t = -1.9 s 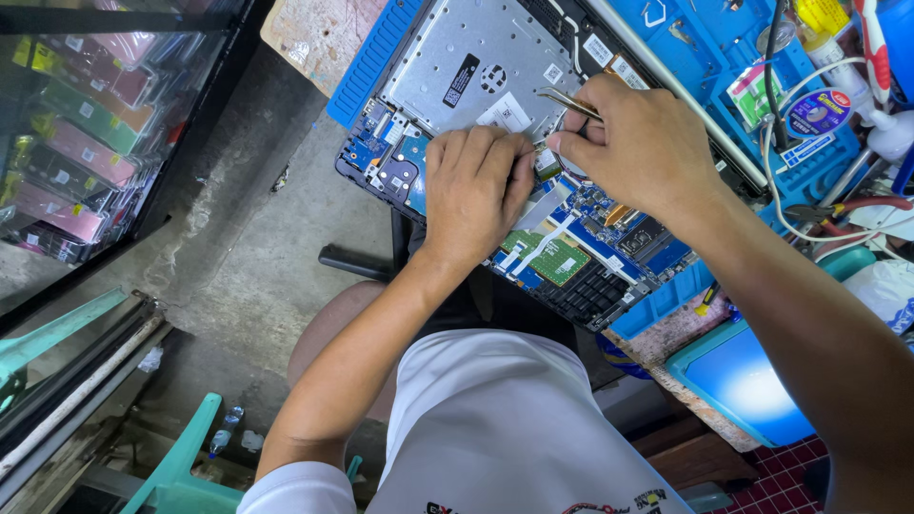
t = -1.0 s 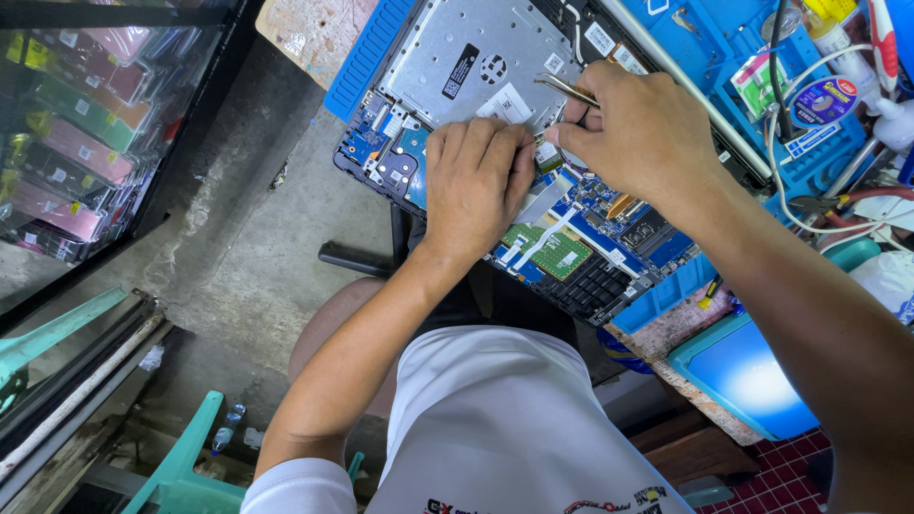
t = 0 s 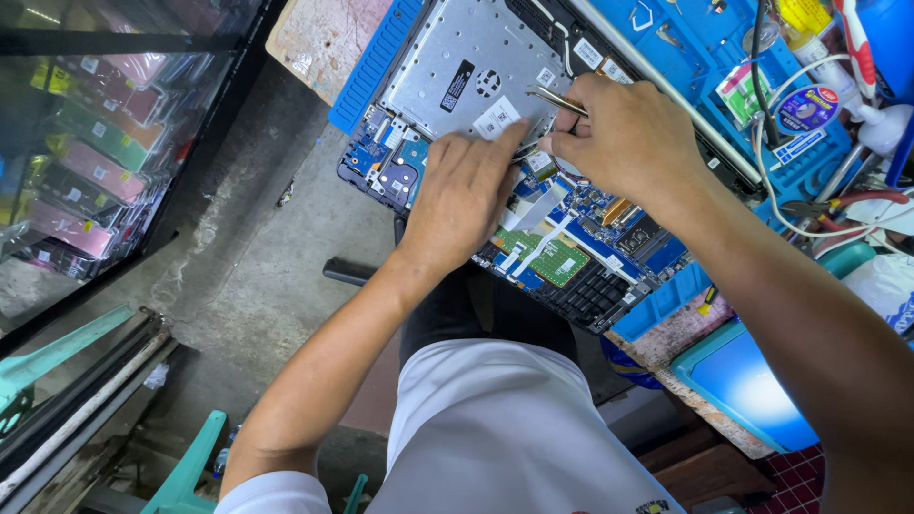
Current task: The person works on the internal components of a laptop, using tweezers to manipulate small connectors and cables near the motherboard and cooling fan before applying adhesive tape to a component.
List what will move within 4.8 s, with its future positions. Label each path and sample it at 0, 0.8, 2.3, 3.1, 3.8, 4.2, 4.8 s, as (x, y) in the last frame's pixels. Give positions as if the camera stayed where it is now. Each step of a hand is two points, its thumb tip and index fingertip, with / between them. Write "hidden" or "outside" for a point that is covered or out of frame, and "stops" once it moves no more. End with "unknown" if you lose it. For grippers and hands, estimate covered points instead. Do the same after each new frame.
left hand: (514, 173)/(521, 118) (514, 178)/(528, 148) (529, 156)/(523, 146) (516, 164)/(509, 151) (526, 156)/(517, 144) stops

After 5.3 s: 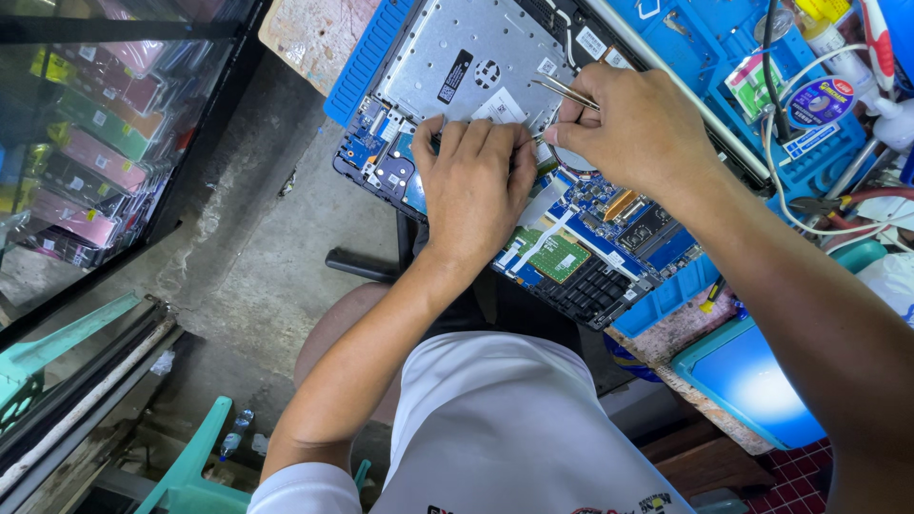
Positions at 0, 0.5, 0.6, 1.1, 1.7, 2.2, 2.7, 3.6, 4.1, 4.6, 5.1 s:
left hand: (531, 148)/(519, 141) (534, 148)/(523, 143) (529, 150)/(521, 142) (533, 149)/(522, 144) (532, 148)/(521, 143) (531, 149)/(522, 143) (531, 148)/(522, 144) (536, 147)/(526, 135) (535, 147)/(524, 138) (522, 177)/(536, 142) (525, 169)/(516, 129)

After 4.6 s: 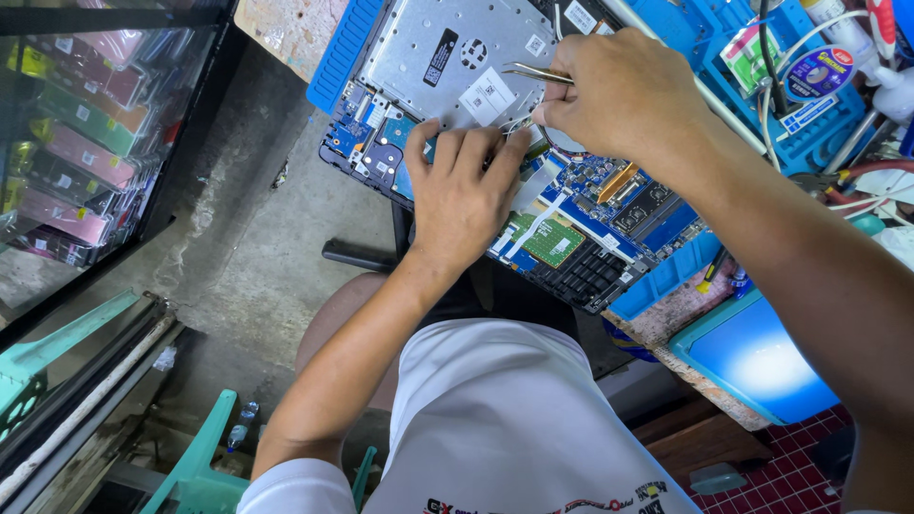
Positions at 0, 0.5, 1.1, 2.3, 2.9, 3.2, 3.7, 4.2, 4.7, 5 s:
metal tweezers: (544, 73) (547, 78) (548, 74) (550, 79) (552, 77) (552, 74) (558, 70) (584, 75) (596, 77) (590, 68)
thin white antenna cable: (557, 24) (555, 26) (560, 22) (562, 25) (564, 23) (563, 20) (567, 14) (585, 18) (596, 21) (589, 12)
left hand: (512, 166)/(525, 129) (515, 157)/(503, 116) (508, 145)/(504, 122) (527, 155)/(514, 141) (522, 126)/(510, 136) (520, 121)/(509, 124) (508, 171)/(509, 130) (511, 168)/(495, 141) (505, 160)/(497, 133) (502, 154)/(493, 129)

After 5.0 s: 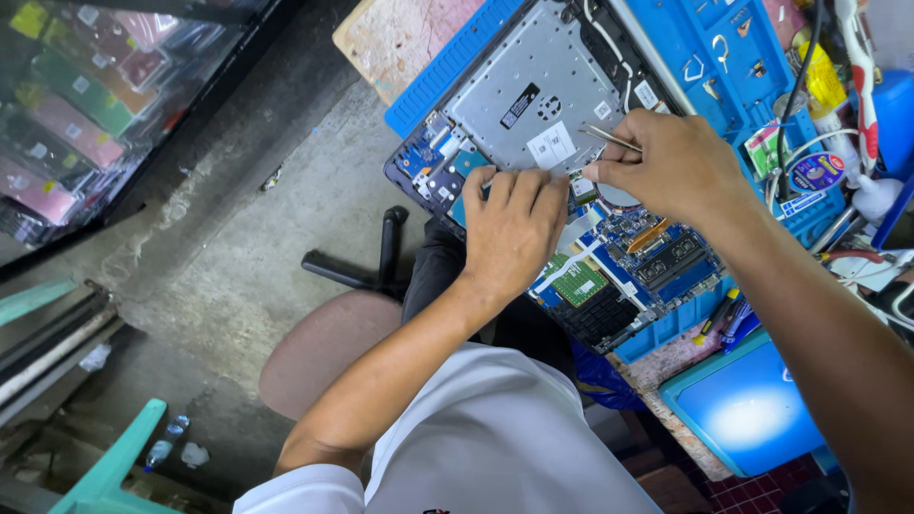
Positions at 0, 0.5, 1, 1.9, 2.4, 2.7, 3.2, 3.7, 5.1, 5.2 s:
metal tweezers: (617, 140) (602, 127) (611, 131) (642, 136) (755, 100) (749, 110) (801, 117) stops
yellow and black screwdriver: (718, 313) (718, 313) (718, 313) (718, 313) (718, 313) (718, 313) (718, 313) (718, 313) (841, 381) (845, 386)
thin white antenna cable: (627, 96) (616, 82) (623, 84) (641, 93) (639, 119) stops
left hand: (562, 201)/(561, 178) (555, 200)/(561, 174) (558, 194)/(563, 176) (574, 201)/(573, 178) (569, 204)/(570, 184) (572, 199)/(572, 183) (606, 211)/(606, 197) (642, 206)/(642, 192) (631, 201)/(650, 180) (614, 205)/(634, 192)
right hand: (586, 175)/(622, 155) (582, 170)/(615, 154) (588, 174)/(616, 147) (606, 170)/(623, 153) (753, 123)/(762, 102) (754, 144)/(769, 117) (779, 230)/(796, 225) (792, 357)/(817, 353) (795, 373)/(804, 377) (816, 376)/(832, 376)

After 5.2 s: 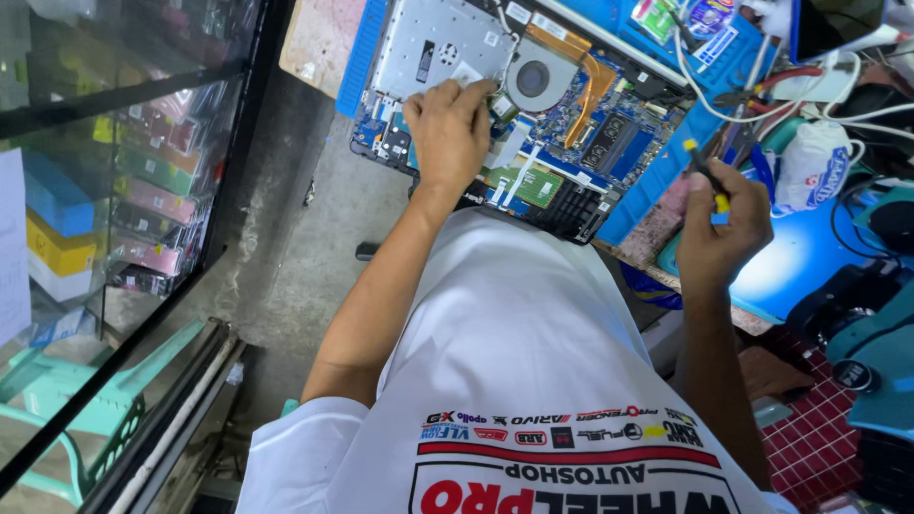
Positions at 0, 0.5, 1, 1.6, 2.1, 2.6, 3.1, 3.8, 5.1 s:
yellow and black screwdriver: (703, 167) (527, 110) (515, 109) (490, 95) (481, 105) (530, 120) (609, 82) (549, 65) (549, 65)
left hand: (482, 104)/(490, 88) (482, 106)/(480, 95) (482, 104)/(481, 91) (478, 106)/(485, 92) (482, 103)/(481, 97) (484, 107)/(481, 103) (475, 93)/(469, 80) (478, 119)/(477, 114) (481, 117)/(474, 95)
right hand: (706, 177)/(719, 171) (520, 113)/(538, 105) (508, 112)/(527, 106) (498, 98)/(495, 78) (497, 107)/(479, 79) (550, 119)/(548, 110) (598, 103)/(615, 85) (500, 125)/(504, 97) (504, 88)/(502, 82)

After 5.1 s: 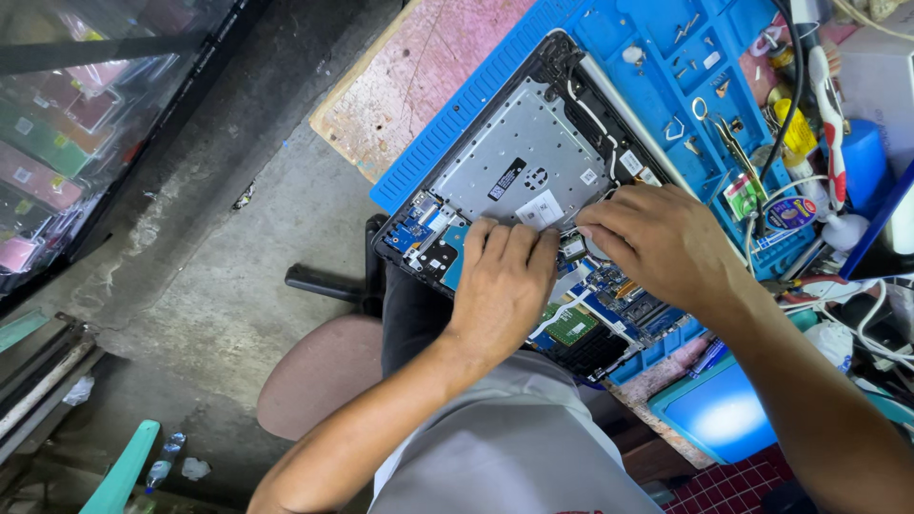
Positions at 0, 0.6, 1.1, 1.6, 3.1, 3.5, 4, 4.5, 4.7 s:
yellow and black screwdriver: (685, 291) (685, 291) (685, 291) hidden (725, 289) (782, 452) (696, 440) (814, 493) (666, 364)
thin white antenna cable: (613, 163) (614, 158) (614, 162) (613, 159) (620, 181) stops
left hand: (549, 259)/(551, 231) (548, 258)/(556, 240) (544, 263)/(541, 256) (547, 249)/(548, 234) (567, 270)/(564, 242) (549, 202)/(569, 195) (563, 233)/(579, 230) (523, 211)/(515, 205) (518, 209)/(513, 204)
right hand: (588, 235)/(587, 223) (586, 229)/(583, 217) (582, 223)/(593, 210) (576, 231)/(593, 210) (665, 263)/(686, 268) (760, 392)/(764, 381) (657, 351)/(678, 353) (778, 360)/(810, 377) (628, 293)/(621, 272)

